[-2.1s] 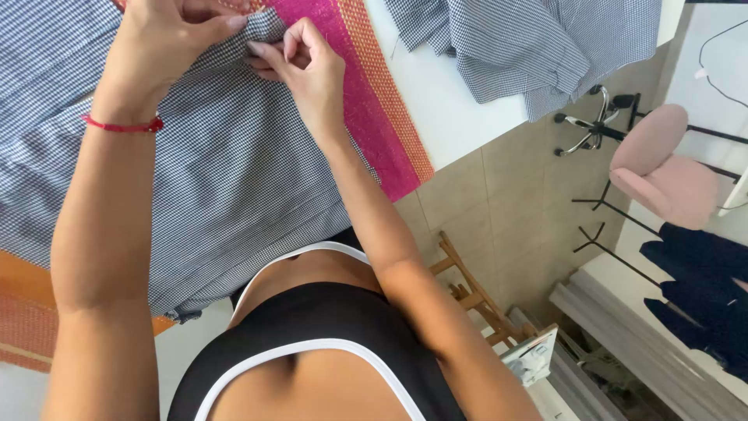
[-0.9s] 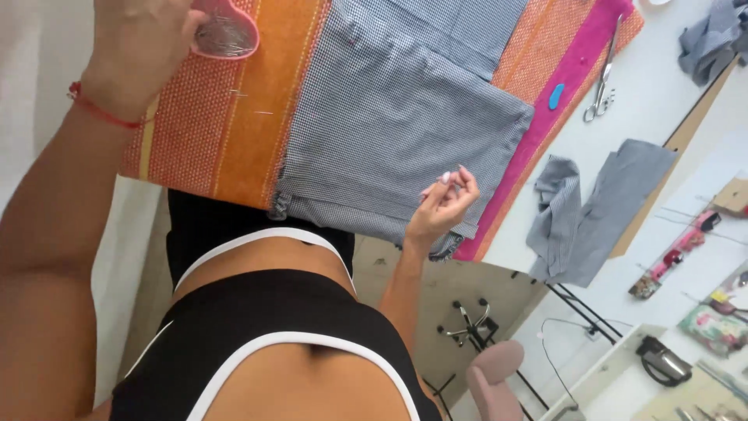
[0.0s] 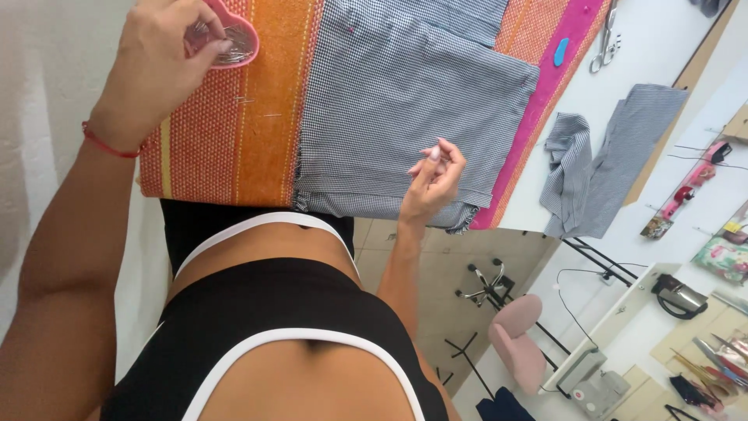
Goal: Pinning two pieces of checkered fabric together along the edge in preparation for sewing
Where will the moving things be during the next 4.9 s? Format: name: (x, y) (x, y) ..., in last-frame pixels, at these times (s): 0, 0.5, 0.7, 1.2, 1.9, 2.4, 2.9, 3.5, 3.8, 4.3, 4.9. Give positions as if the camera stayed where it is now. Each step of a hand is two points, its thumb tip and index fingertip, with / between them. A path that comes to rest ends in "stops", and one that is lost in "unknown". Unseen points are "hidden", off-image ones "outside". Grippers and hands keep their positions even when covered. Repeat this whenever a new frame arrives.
checkered fabric piece: (409, 111) (409, 111) (409, 111) (409, 111) (409, 111) (416, 107) (422, 104) (425, 107) (426, 106) (436, 106) (437, 108)
sewing pin: (272, 115) (272, 115) (272, 115) (274, 123) (470, 115) (512, 89) (514, 60) (511, 65) (511, 66) (517, 66) (519, 66)
left hand: (227, 44)/(220, 39) (232, 112)/(231, 98) (237, 118)/(237, 112) (243, 111)/(241, 106) unknown
right hand: (439, 152)/(439, 142) (402, 143)/(397, 135) (287, 135)/(292, 119) (278, 122)/(281, 122) (466, 122)/(470, 117) (510, 99)/(514, 93) (515, 65)/(513, 67) (509, 67)/(524, 69) (509, 68)/(523, 74) (513, 68)/(524, 75) (517, 68)/(525, 73)

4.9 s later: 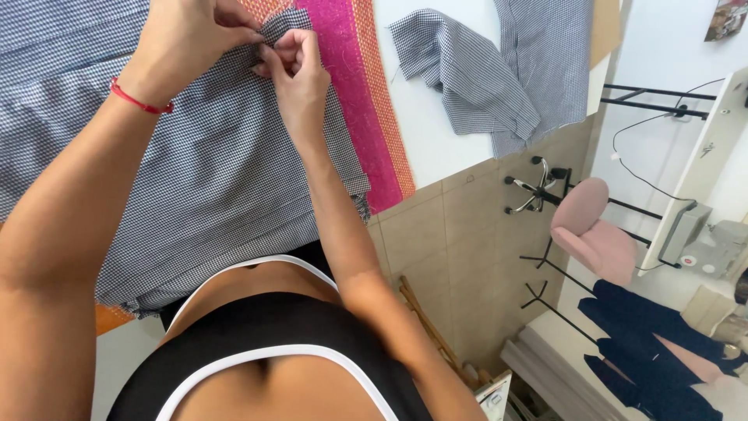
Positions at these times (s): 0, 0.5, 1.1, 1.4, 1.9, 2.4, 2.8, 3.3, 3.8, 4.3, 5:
sewing pin: (263, 43) (249, 42) (257, 46) (259, 42) (265, 48) (266, 49) (265, 48) (263, 46) (265, 44) (264, 47) (272, 56)
left hand: (260, 34)/(252, 37) (254, 29)/(248, 31) (260, 29)/(250, 26) (260, 30)/(248, 27) (259, 25)/(254, 21) (261, 33)/(251, 27) (259, 29)/(243, 15) (260, 33)/(236, 14) (262, 32)/(235, 13) (261, 35)/(234, 16) (266, 51)/(250, 30)
right hand: (262, 48)/(277, 46) (257, 57)/(254, 42) (261, 55)/(268, 49) (260, 55)/(264, 50) (265, 56)/(265, 54) (268, 59)/(269, 52) (268, 59)/(269, 52) (268, 57)/(269, 51) (270, 56)/(270, 52) (269, 58)/(269, 53) (271, 61)/(275, 67)

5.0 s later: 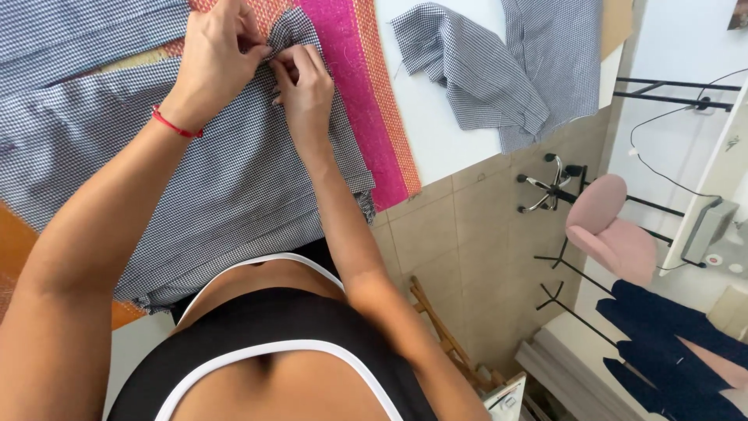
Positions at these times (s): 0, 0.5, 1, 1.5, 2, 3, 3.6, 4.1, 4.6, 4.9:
checkered fabric piece: (207, 161) (209, 165) (207, 162) (210, 159) (213, 162) (167, 200) (167, 200) (167, 200) (215, 173) (210, 168)
sewing pin: hidden hidden hidden hidden hidden (11, 277) outside (175, 166) (298, 34) (283, 27)
left hand: (267, 52)/(250, 32) (268, 51)/(251, 36) (264, 50)/(252, 35) (257, 24)/(247, 21) (265, 32)/(251, 31) (1, 322)/outside outside unknown
right hand: (272, 61)/(276, 67) (273, 62)/(275, 68) (274, 60)/(276, 68) (268, 67)/(276, 59) (300, 41)/(303, 18) (38, 275)/(21, 276) (31, 275)/(19, 286) (189, 178)/(178, 169) (298, 37)/(309, 40) (287, 29)/(302, 33)

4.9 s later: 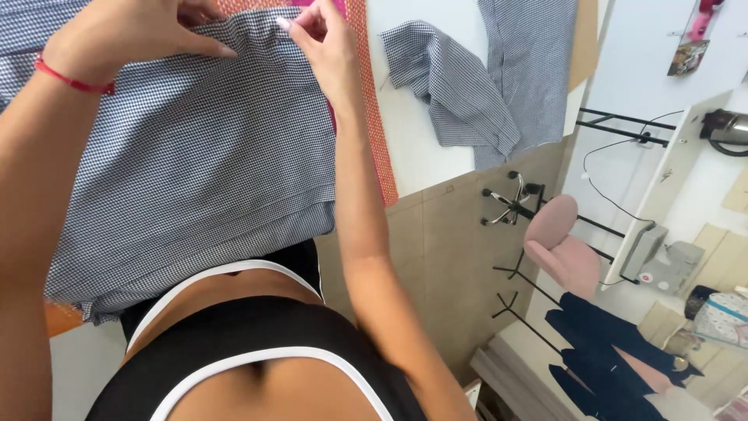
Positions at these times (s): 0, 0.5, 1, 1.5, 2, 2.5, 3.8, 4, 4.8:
checkered fabric piece: (187, 158) (185, 159) (186, 161) (181, 157) (180, 156) (184, 158) (181, 156) (181, 157) (161, 182)
sewing pin: (279, 20) (286, 16) (284, 19) (211, 38) (220, 50) (220, 48) (214, 48) (215, 46) hidden
left hand: (231, 56)/(219, 28) (230, 57)/(190, 44) (219, 51)/(200, 37) (211, 41)/(195, 32) (212, 33)/(194, 34) (213, 38)/(212, 38) (207, 33)/(201, 25) (210, 35)/(201, 25) (169, 276)/(189, 258)
right hand: (284, 23)/(299, 29) (289, 20)/(302, 28) (288, 20)/(301, 29) (222, 50)/(218, 35) (219, 59)/(224, 59) (220, 59)/(222, 61) (218, 55)/(219, 55) (218, 54)/(221, 53) (111, 164)/(101, 154)

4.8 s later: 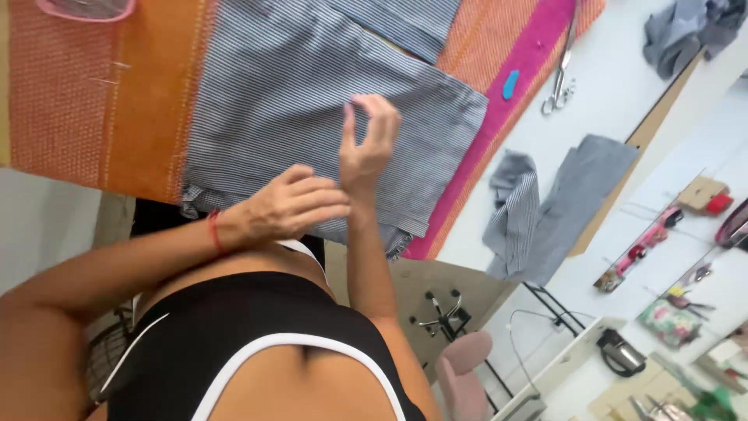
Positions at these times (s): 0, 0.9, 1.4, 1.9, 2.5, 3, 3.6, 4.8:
checkered fabric piece: (327, 129) (327, 129) (327, 129) (309, 121) (334, 131) (324, 126) stops
sewing pin: (106, 82) (31, 88) (220, 75) (473, 100) (475, 80) (472, 68) (434, 71) (430, 74)
left hand: (328, 205)/(349, 202) (65, 91)/(31, 86) (205, 56)/(196, 53) (410, 75)/(409, 46) (427, 77)/(417, 61) (408, 69)/(404, 55) (405, 56)/(404, 54) (415, 59)/(418, 58)
right hand: (348, 107)/(352, 98) (86, 108)/(84, 90) (242, 89)/(243, 81) (459, 105)/(466, 102) (451, 79)/(464, 85) (450, 80)/(459, 73) (412, 76)/(414, 71) (407, 73)/(410, 79)

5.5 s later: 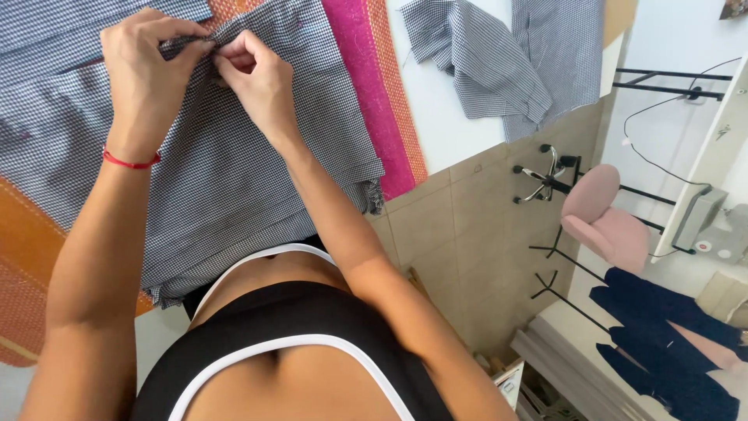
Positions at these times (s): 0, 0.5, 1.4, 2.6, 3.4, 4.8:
checkered fabric piece: (220, 152) (218, 153) (216, 153) (217, 154) (190, 186) (190, 186)
left hand: (209, 37)/(208, 34) (211, 41)/(210, 35) (200, 32)/(176, 11) (195, 27)/(163, 17) (205, 294)/(214, 278) outside
right hand: (213, 60)/(220, 64) (214, 56)/(220, 53) (215, 62)/(216, 61) (216, 60)/(216, 59) (87, 232)/(77, 226) (73, 259)/(57, 249)

